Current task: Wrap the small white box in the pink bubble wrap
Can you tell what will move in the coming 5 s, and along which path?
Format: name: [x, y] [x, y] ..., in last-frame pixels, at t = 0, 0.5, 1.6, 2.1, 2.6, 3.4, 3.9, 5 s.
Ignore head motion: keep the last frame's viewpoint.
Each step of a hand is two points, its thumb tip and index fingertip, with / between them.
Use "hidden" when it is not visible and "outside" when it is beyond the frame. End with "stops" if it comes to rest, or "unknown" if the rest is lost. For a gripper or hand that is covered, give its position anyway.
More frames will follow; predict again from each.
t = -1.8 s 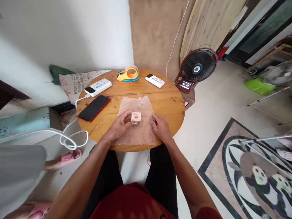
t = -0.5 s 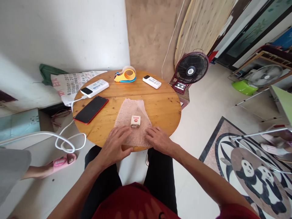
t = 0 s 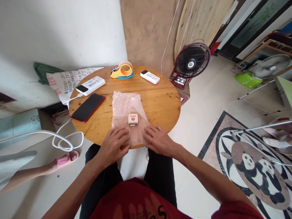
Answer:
pink bubble wrap sheet: [130, 119] [132, 121] [132, 112] [133, 114] [133, 113] [128, 115] [127, 114] [134, 112]
left hand: [127, 144]/[131, 139] [131, 139]/[134, 133] [133, 118]/[134, 120] [135, 115]/[134, 117] [135, 116]/[134, 114] [119, 121]/[115, 117] [123, 120]/[120, 122] [136, 119]/[136, 119]
right hand: [146, 147]/[144, 136] [151, 132]/[147, 133] [143, 119]/[142, 119] [144, 118]/[146, 120] [146, 118]/[141, 115] [138, 123]/[134, 120] [136, 122]/[132, 121] [141, 121]/[137, 112]

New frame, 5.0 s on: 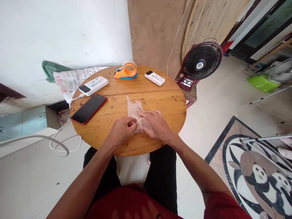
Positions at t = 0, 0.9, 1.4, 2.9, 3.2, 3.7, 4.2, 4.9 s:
pink bubble wrap sheet: [136, 116] [141, 117] [142, 115] [137, 116] [137, 116] [137, 116] [137, 116] [137, 120]
right hand: [142, 127]/[139, 117] [146, 122]/[145, 122] [149, 122]/[151, 122] [142, 127]/[138, 109] [147, 118]/[142, 110] [147, 116]/[143, 110] [135, 107]/[139, 108] [136, 116]/[139, 118]

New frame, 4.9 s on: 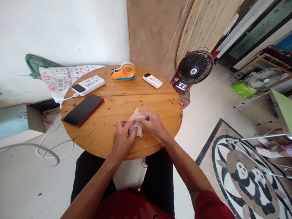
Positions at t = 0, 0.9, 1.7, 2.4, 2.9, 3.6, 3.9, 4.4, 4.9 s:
pink bubble wrap sheet: [136, 122] [134, 130] [134, 131] [136, 132] [136, 124] [134, 123] [134, 124] stops
left hand: [135, 128]/[135, 122] [133, 130]/[135, 126] [127, 135]/[130, 136] [134, 131]/[136, 128] [135, 118]/[136, 123] [136, 122]/[138, 115] [135, 121]/[136, 115] [134, 125]/[134, 114] [136, 125]/[138, 115]
right hand: [136, 119]/[138, 120] [140, 134]/[132, 130] [141, 135]/[134, 133] [143, 131]/[135, 129] [134, 130]/[135, 120] [134, 125]/[133, 117] [134, 125]/[132, 118] [136, 125]/[132, 118] [139, 119]/[134, 117]

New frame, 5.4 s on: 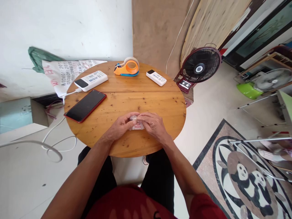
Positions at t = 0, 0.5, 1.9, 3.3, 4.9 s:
small white box with red logo: [137, 123] [137, 122] [138, 118] [138, 116] hidden
pink bubble wrap sheet: [137, 123] [137, 122] [138, 119] [139, 117] [137, 112]
left hand: [138, 122]/[140, 114] [137, 119]/[139, 112] [134, 118]/[136, 110] [137, 119]/[136, 108] [148, 111]/[151, 100]
right hand: [140, 120]/[135, 120] [142, 121]/[136, 120] [148, 122]/[148, 113] [139, 112]/[136, 113] [142, 119]/[139, 108]

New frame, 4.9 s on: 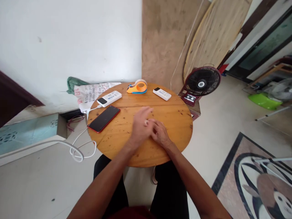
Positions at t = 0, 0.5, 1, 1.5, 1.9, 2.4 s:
left hand: [156, 122]/[158, 113] [147, 126]/[144, 116] [147, 126]/[145, 117] [146, 126]/[146, 119] [145, 125]/[143, 116] [146, 127]/[144, 116]

